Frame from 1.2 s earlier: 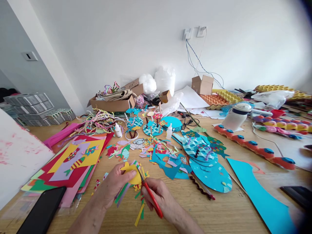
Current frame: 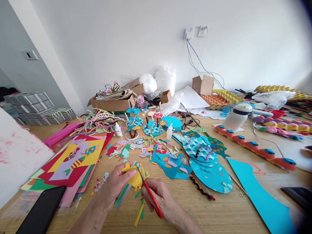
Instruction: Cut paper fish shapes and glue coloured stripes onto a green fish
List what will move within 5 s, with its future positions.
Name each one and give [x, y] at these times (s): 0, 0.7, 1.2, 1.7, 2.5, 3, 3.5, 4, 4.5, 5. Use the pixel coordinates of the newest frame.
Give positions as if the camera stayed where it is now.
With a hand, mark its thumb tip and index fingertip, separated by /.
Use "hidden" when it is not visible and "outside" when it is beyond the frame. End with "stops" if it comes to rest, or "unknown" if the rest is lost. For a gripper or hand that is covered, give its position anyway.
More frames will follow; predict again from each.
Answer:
yellow paper fish with green and lilac strips: [132, 175] [132, 177] [131, 179] [129, 180] [129, 182] [127, 184] [128, 185] [127, 185] [123, 185] [131, 166]
left hand: [139, 171]/[139, 166] [138, 173]/[140, 168] [137, 174]/[138, 169] [134, 173]/[133, 175] [134, 175]/[133, 176] [132, 177]/[133, 177] [134, 177]/[135, 176] [131, 178]/[133, 177] [131, 179]/[127, 184] [115, 170]/[128, 169]
right hand: [140, 185]/[147, 200] [140, 187]/[148, 200] [139, 188]/[148, 200] [140, 189]/[149, 201] [140, 190]/[149, 202] [139, 190]/[150, 204] [140, 192]/[148, 204] [140, 193]/[149, 204] [140, 195]/[151, 203] [144, 179]/[149, 194]

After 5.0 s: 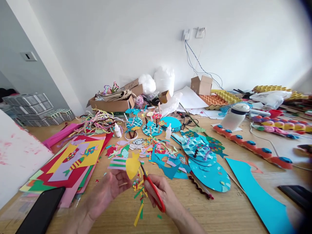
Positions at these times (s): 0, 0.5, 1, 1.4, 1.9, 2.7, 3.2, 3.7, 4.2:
red-handled scissors: [152, 187] [150, 189] [150, 189] [148, 190] [148, 191] [147, 191] [150, 194] [151, 196] [151, 198]
yellow paper fish with green and lilac strips: [130, 166] [128, 166] [128, 167] [127, 167] [127, 167] [126, 167] [121, 166] [122, 170] [123, 173]
left hand: [114, 170]/[127, 169] [135, 164]/[136, 164] [134, 165]/[136, 166] [133, 165]/[137, 166] [133, 168]/[135, 170] [133, 167]/[135, 168] [128, 167]/[130, 163] [128, 174]/[130, 174] [129, 178]/[136, 177]
right hand: [143, 179]/[148, 194] [141, 183]/[148, 197] [140, 184]/[149, 198] [139, 187]/[150, 198] [139, 188]/[150, 198] [137, 189]/[150, 199] [141, 193]/[149, 207] [143, 195]/[149, 209] [141, 199]/[151, 210]

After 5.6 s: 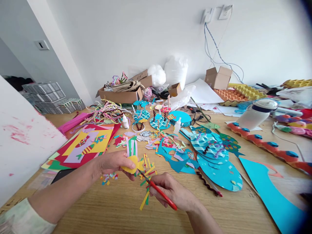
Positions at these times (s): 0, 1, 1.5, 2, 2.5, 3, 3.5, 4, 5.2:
red-handled scissors: [157, 189] [167, 167] [169, 166] [167, 166] [164, 167] [168, 167] [162, 171] [165, 167] [168, 171]
yellow paper fish with green and lilac strips: [132, 162] [134, 158] [147, 165] [146, 165] [143, 162] [149, 162] [146, 179] [148, 173] [141, 163]
left hand: [136, 169]/[141, 170] [141, 162]/[145, 159] [156, 173]/[158, 165] [153, 172]/[156, 162] [151, 164]/[153, 158] [158, 165]/[158, 164] [136, 164]/[140, 162] [152, 174]/[151, 176] [145, 163]/[144, 164]
right hand: [148, 189]/[157, 198] [155, 177]/[157, 169] [155, 176]/[160, 165] [154, 176]/[160, 166] [152, 177]/[157, 169] [156, 175]/[160, 166] [156, 179]/[157, 174] [153, 173]/[158, 169] [160, 168]/[159, 173]

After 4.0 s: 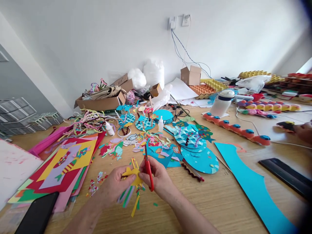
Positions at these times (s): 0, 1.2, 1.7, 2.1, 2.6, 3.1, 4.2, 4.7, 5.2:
yellow paper fish with green and lilac strips: [133, 177] [123, 169] [132, 174] [132, 170] [125, 161] [119, 162] [118, 164] [118, 164] [112, 162]
left hand: [138, 177]/[137, 180] [127, 168]/[126, 170] [135, 171]/[132, 173] [131, 172]/[129, 177] [124, 160]/[125, 157] [117, 161]/[116, 158] [116, 163]/[114, 168] [117, 163]/[115, 169] [111, 162]/[112, 162]
right hand: [137, 176]/[142, 171] [141, 170]/[142, 174] [137, 173]/[144, 165] [142, 167]/[145, 164] [140, 165]/[144, 164] [134, 170]/[141, 170] unknown

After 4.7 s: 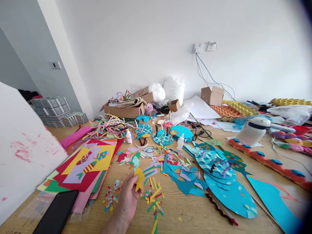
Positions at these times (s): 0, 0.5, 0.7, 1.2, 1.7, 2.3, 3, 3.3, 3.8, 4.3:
red-handled scissors: hidden hidden [180, 195] [174, 187] [162, 197] [158, 207] stops
yellow paper fish with green and lilac strips: [140, 177] [139, 174] [144, 178] [153, 191] [138, 180] [140, 178] [139, 179] [140, 179] stops
left hand: [139, 176]/[137, 181] [138, 174]/[138, 174] [143, 179]/[143, 178] [153, 189]/[151, 189] [142, 176]/[138, 176] [145, 174]/[142, 176] [146, 174]/[142, 175] [147, 174]/[143, 175] [149, 175]/[145, 178] [150, 175]/[145, 178]

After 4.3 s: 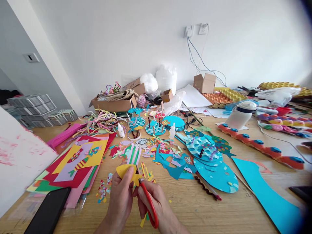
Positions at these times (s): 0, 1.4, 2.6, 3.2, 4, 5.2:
left hand: [136, 166]/[133, 169] [136, 167]/[135, 172] [135, 168]/[133, 172] [132, 169]/[131, 173] [130, 171]/[131, 175] [131, 173]/[131, 178]

